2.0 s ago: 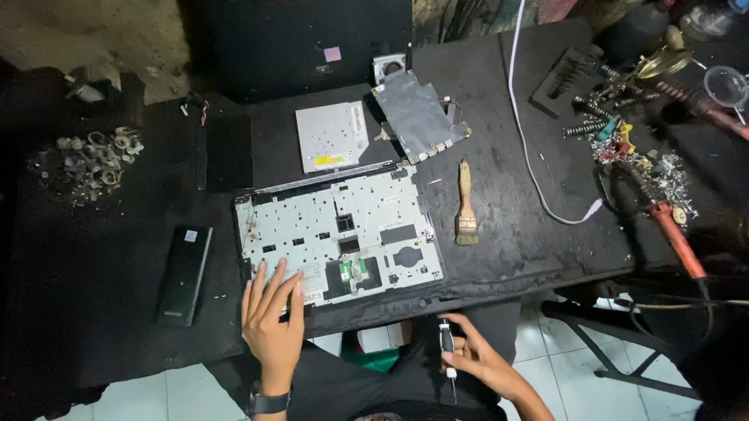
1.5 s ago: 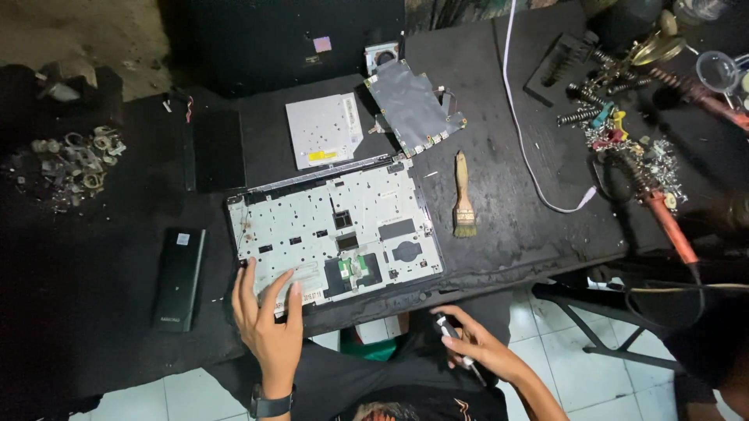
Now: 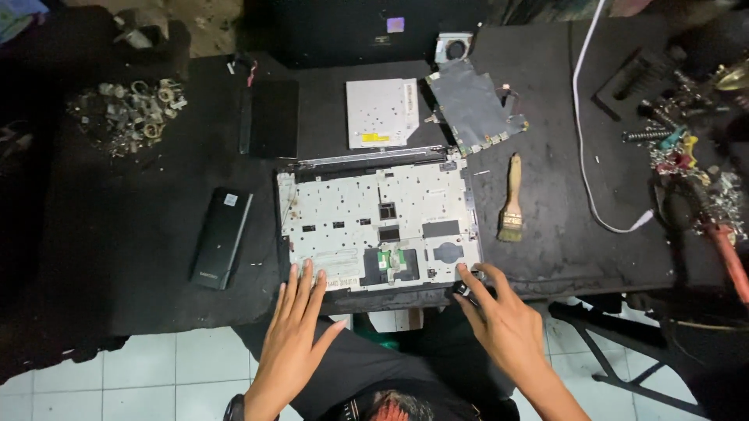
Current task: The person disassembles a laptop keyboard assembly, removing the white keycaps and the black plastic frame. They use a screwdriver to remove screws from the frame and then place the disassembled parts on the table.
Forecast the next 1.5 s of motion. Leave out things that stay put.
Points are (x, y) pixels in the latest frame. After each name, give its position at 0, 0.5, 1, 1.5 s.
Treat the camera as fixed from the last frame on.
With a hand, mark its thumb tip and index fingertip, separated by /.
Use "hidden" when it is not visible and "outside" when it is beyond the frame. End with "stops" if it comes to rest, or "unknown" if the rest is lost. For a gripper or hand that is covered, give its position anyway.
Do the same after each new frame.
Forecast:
black and white screwdriver: (466, 290) (473, 308) (428, 317) (435, 317)
white metal keyboard plate: (380, 230) (382, 248) (384, 252) (388, 251)
black plastic palmrest frame with green touchpad board: (382, 236) (379, 250) (380, 254) (385, 249)
left hand: (344, 323)/(324, 268) (337, 340)/(327, 295) (298, 336)/(299, 332) (294, 326)/(292, 324)
right hand: (459, 299)/(461, 266) (470, 318)/(469, 290) (434, 322)/(423, 301) (463, 319)/(433, 302)

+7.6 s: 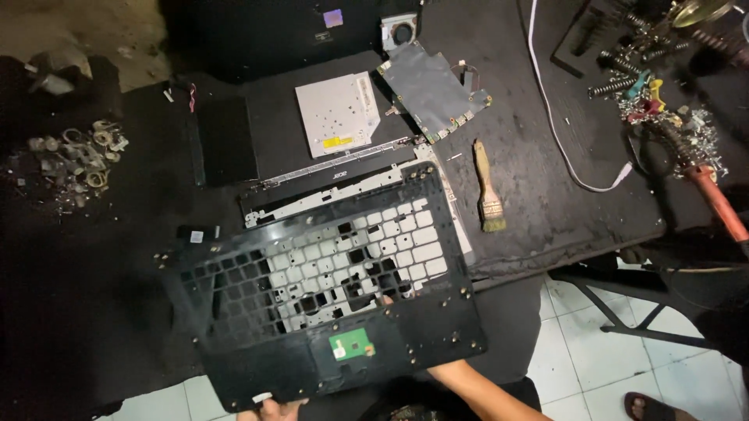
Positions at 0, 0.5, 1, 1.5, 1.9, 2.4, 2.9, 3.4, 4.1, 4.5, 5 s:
black and white screwdriver: hidden (434, 323) (517, 277) (532, 245) (556, 203) (462, 222) (422, 225) (428, 227) stops
white metal keyboard plate: (365, 243) (352, 223) stops
black plastic palmrest frame with green touchpad board: (328, 292) (349, 241) (351, 225) (335, 232) (337, 208) (365, 202) (358, 202) stops
left hand: (264, 415)/(250, 400) (292, 353)/(278, 329) (325, 331)/(317, 355) (346, 297)/(335, 279) (363, 277)/(350, 310) (379, 263)/(362, 238) (377, 253)/(357, 230) (375, 251)/(357, 228) (377, 248)/(358, 226) (378, 250)/(357, 227) (379, 259)/(361, 238)
right hand: (373, 297)/(367, 308) (409, 322)/(406, 352) (478, 278)/(483, 277) (523, 243)/(518, 230) (558, 204)/(537, 173) (440, 229)/(453, 217) (394, 222)/(420, 218) (393, 226)/(418, 220) (397, 224)/(420, 219) stops

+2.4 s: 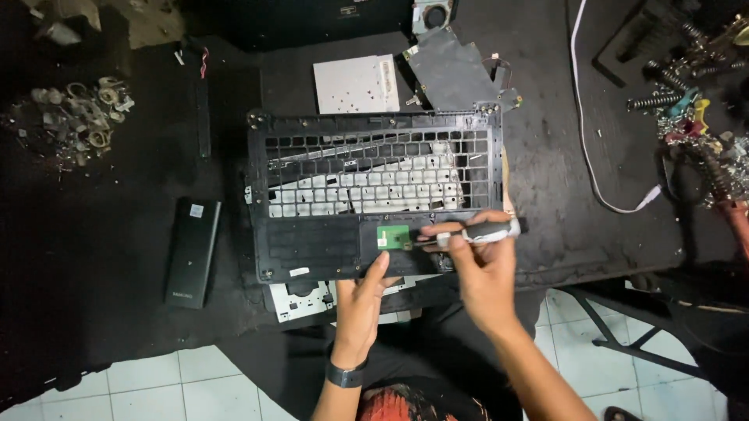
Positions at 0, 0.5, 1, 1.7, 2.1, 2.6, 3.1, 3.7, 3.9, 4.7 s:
black and white screwdriver: (477, 234) (435, 230) (441, 232) (441, 232) (443, 231) (445, 231) (517, 227) (565, 244) (533, 265) (544, 294)
black plastic palmrest frame with green touchpad board: (377, 196) (370, 195) (367, 195) (367, 194) (368, 195) (368, 197) (367, 202) (374, 207) (377, 203) (395, 206)
left hand: (384, 261)/(369, 232) (384, 251)/(365, 224) (382, 249)/(365, 222) (383, 246)/(366, 220) (385, 248)/(365, 221) (385, 257)/(368, 232) (395, 266)/(372, 237) (385, 277)/(380, 256) (385, 289)/(377, 265) (419, 310)/(400, 263)
right hand: (454, 238)/(469, 227) (406, 224)/(433, 223) (404, 227)/(431, 224) (408, 226)/(433, 223) (411, 224)/(436, 222) (413, 224)/(438, 222) (493, 212)/(509, 214) (540, 246)/(548, 239) (511, 268)/(499, 240) (507, 278)/(504, 263)

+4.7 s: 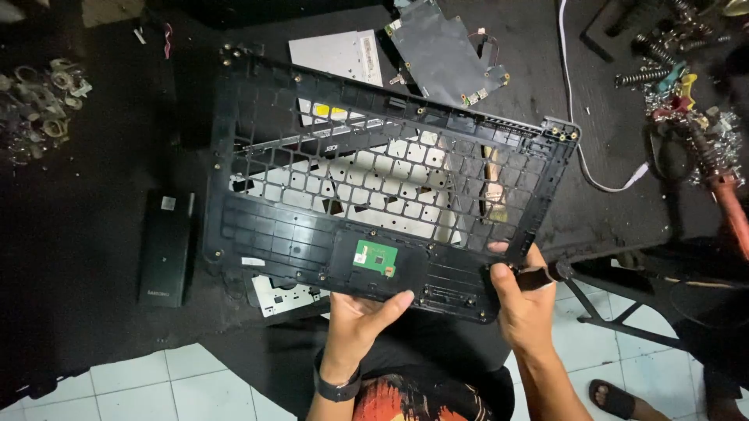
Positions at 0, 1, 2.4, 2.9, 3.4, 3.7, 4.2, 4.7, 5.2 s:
black and white screwdriver: (536, 277) (532, 268) (532, 263) (530, 268) (531, 266) (530, 270) (533, 267) (571, 262) (442, 257)
black plastic palmrest frame with green touchpad board: (382, 192) (382, 183) (387, 189) (387, 193) (388, 190) (388, 193) (388, 200) (352, 195) (353, 197)
left hand: (409, 300)/(389, 252) (389, 285)/(362, 233) (351, 273)/(331, 230) (368, 275)/(345, 238) (390, 280)/(369, 245) (408, 294)/(377, 242) (337, 260)/(332, 230) (365, 268)/(319, 218) (373, 261)/(335, 214)
right hand: (499, 263)/(495, 248) (500, 255)/(497, 241) (501, 252)/(496, 240) (498, 255)/(496, 242) (499, 254)/(495, 240) (499, 256)/(496, 242) (502, 254)/(496, 240) (588, 260)/(539, 242) (428, 258)/(427, 249)

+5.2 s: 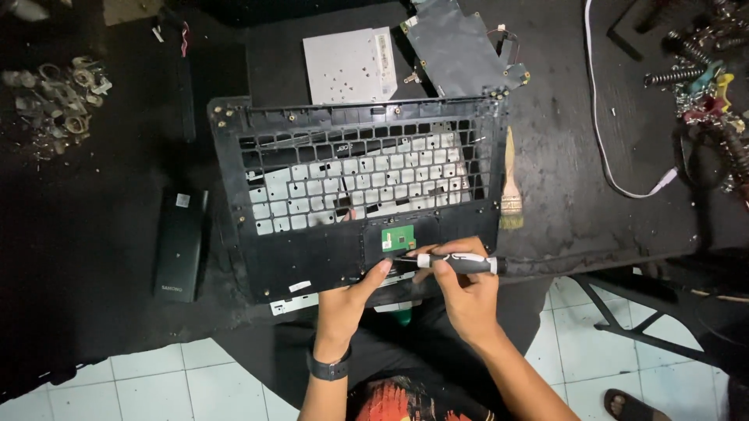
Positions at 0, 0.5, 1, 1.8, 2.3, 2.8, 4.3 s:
left hand: (384, 265)/(346, 216) (393, 267)/(357, 217) (392, 273)/(368, 228) (392, 276)/(389, 263) (389, 269)/(349, 218) stops

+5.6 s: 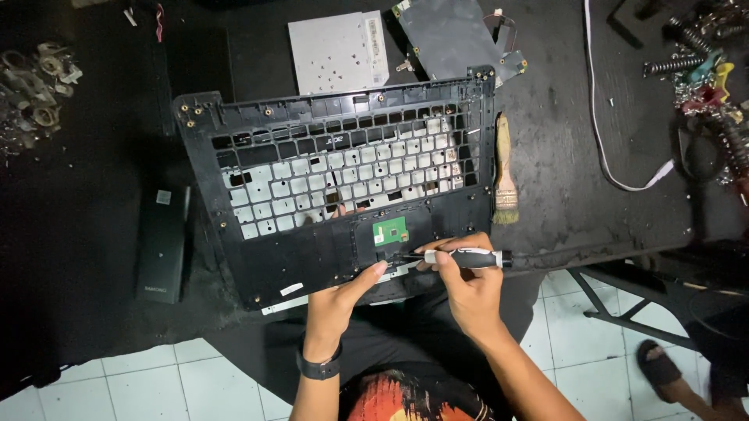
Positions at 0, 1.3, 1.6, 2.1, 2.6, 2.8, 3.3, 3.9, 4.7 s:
black and white screwdriver: (460, 257) (488, 250) (488, 250) (483, 251) (482, 251) (483, 251) (487, 250) (489, 248) (546, 249)
black plastic palmrest frame with green touchpad board: (345, 192) (340, 192) (340, 191) (339, 190) (339, 191) (340, 191) (339, 190) (338, 189) (356, 210)
left hand: (382, 272)/(376, 252) (379, 262)/(337, 209) (377, 261)/(334, 209) (379, 261)/(338, 210) (377, 259)/(333, 207) (378, 262)/(333, 209) (379, 260)/(335, 208) (378, 262)/(335, 211) (369, 287)/(323, 230)
right hand: (440, 255)/(445, 252) (470, 243)/(472, 247) (470, 242)/(471, 247) (463, 244)/(467, 249) (461, 244)/(466, 248) (463, 243)/(466, 249) (470, 241)/(472, 247) (472, 240)/(474, 246) (554, 252)/(517, 242)

